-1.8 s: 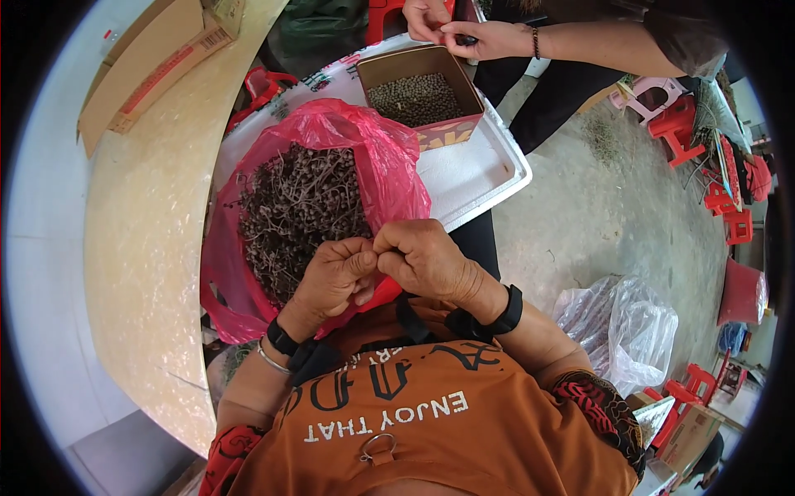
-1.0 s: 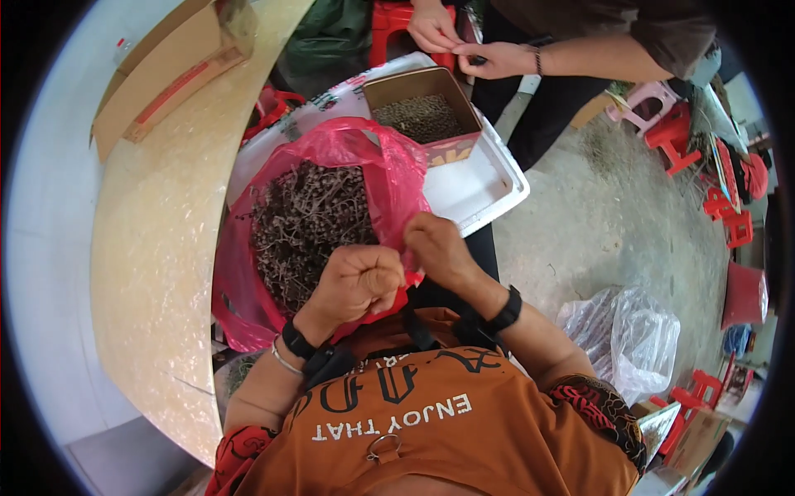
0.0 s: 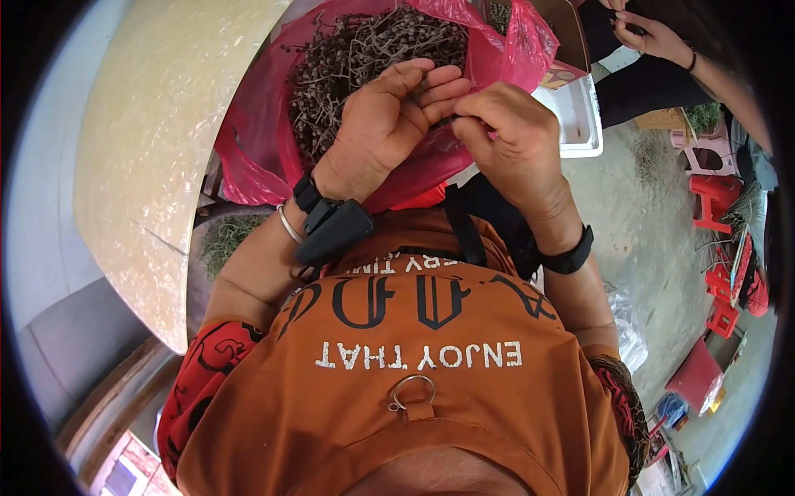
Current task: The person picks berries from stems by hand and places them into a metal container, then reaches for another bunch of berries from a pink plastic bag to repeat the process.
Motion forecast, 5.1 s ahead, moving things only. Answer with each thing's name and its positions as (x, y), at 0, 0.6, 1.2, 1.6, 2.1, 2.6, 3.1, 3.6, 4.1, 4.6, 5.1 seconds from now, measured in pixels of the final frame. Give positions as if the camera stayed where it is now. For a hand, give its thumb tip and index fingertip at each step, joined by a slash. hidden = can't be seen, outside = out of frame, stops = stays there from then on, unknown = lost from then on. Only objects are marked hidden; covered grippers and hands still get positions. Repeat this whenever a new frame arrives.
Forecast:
small green berry: hidden (439, 113) (459, 101) (452, 108) (451, 124) (452, 122) (461, 123) (446, 105) (427, 90) (422, 94) (419, 102)
left hand: (412, 70)/(431, 65) (408, 70)/(443, 71) (447, 103)/(459, 105) (436, 105)/(446, 112) (449, 129)/(448, 135) (447, 129)/(447, 141) (450, 120)/(459, 139) (435, 108)/(453, 117) (420, 96)/(436, 110) (410, 100)/(432, 108) (409, 109)/(433, 110)
right hand: (464, 111)/(463, 105) (446, 108)/(449, 102) (468, 97)/(462, 93) (458, 112)/(456, 99) (452, 130)/(458, 126) (463, 122)/(464, 121) (488, 118)/(481, 120) (555, 135)/(551, 141) (573, 160)/(572, 162) (568, 181)/(569, 170) (555, 181)/(552, 173)

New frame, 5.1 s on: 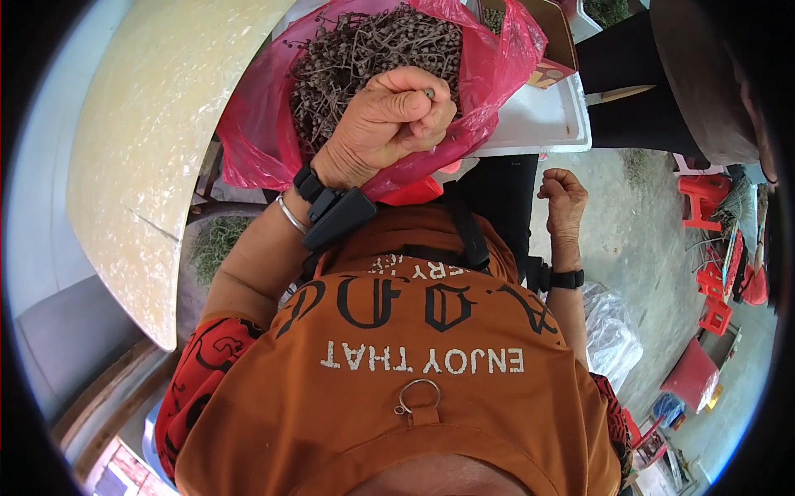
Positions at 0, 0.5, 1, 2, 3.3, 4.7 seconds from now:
left hand: (419, 99)/(441, 101) (415, 75)/(434, 81) outside outside (384, 108)/(387, 94) (370, 123)/(362, 115)
right hand: (547, 180)/(545, 172) (520, 188)/(515, 182) (517, 197)/(512, 192) (522, 203)/(516, 198) (450, 140)/(457, 125) (413, 133)/(408, 118)

